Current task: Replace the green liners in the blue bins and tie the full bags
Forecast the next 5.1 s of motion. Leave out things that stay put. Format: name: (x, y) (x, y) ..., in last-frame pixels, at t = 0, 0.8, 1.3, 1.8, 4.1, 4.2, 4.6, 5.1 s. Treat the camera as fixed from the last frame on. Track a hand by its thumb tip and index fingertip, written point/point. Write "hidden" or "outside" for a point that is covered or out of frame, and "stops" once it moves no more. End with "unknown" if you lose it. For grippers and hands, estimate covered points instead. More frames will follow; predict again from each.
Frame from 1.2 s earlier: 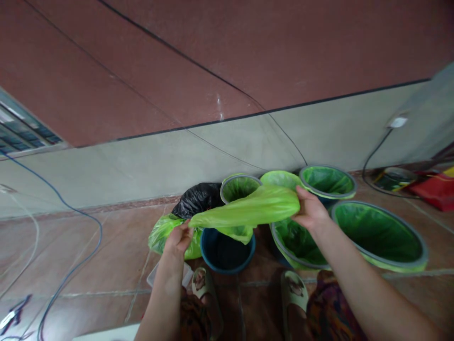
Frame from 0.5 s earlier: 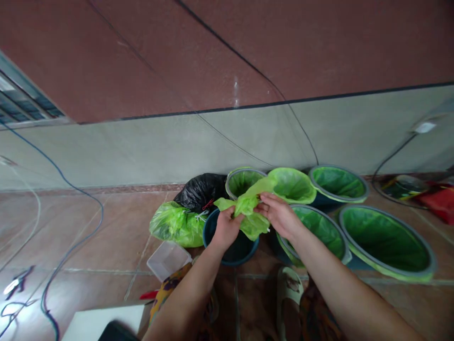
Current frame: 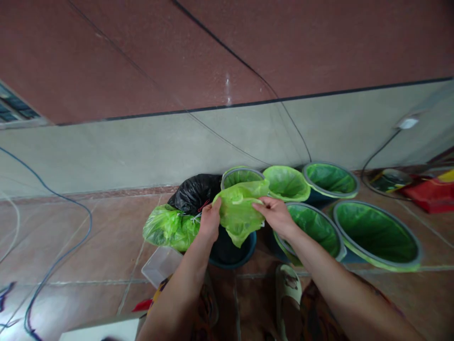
green plastic bin liner: (240, 209) (251, 202) (239, 211) (239, 205) (239, 237) (239, 233) (233, 228) (232, 232)
left hand: (224, 197)/(228, 202) (239, 213)/(240, 211) (237, 210)/(239, 211) (185, 208)/(188, 193) (231, 243)/(228, 231) (233, 230)/(232, 232) unknown
right hand: (252, 205)/(254, 210) (230, 231)/(224, 231) (242, 216)/(240, 207) (299, 196)/(290, 185) (250, 216)/(244, 214) (248, 218)/(241, 215) (239, 232)/(237, 226) (233, 225)/(231, 222)

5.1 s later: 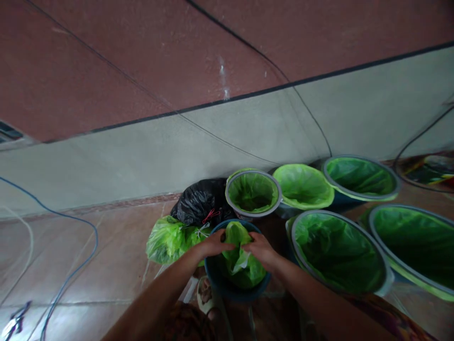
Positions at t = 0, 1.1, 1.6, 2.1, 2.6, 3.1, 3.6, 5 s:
green plastic bin liner: (241, 254) (236, 260) (239, 263) (240, 256) (242, 258) (240, 254) (239, 253) (238, 249)
left hand: (232, 249)/(230, 241) (197, 264)/(193, 243) (231, 242)/(235, 238) (223, 228)/(225, 224) (224, 226)/(226, 223) (225, 229)/(222, 234) (217, 226)/(215, 231) unknown
right hand: (242, 246)/(240, 242) (285, 269)/(282, 252) (256, 251)/(252, 241) (260, 233)/(257, 227) (257, 232)/(256, 235) (258, 230)/(259, 235) (257, 227)/(257, 230) (271, 245)/(269, 244)

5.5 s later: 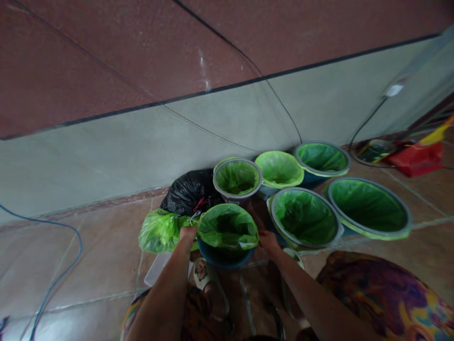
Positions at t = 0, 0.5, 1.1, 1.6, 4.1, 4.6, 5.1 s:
right hand: (256, 240)/(253, 236) (250, 243)/(245, 241) (238, 250)/(233, 251) (237, 244)/(232, 241) (251, 250)/(248, 249) (252, 265)/(245, 262) (252, 272)/(245, 270)

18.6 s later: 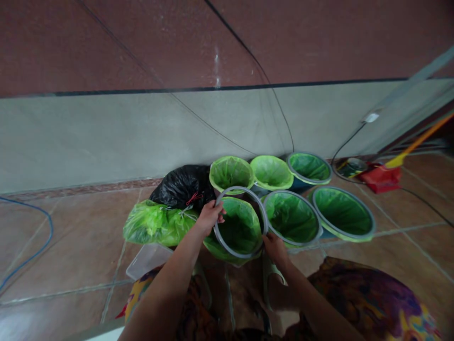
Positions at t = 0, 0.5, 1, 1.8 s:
gray plastic bin ring: (240, 222) (243, 222) (222, 210) (219, 210)
left hand: (226, 203)/(224, 205) (222, 204)/(224, 202) (204, 194)/(204, 193) (206, 193)/(204, 194)
right hand: (263, 236)/(263, 242) (276, 241)/(268, 247) unknown

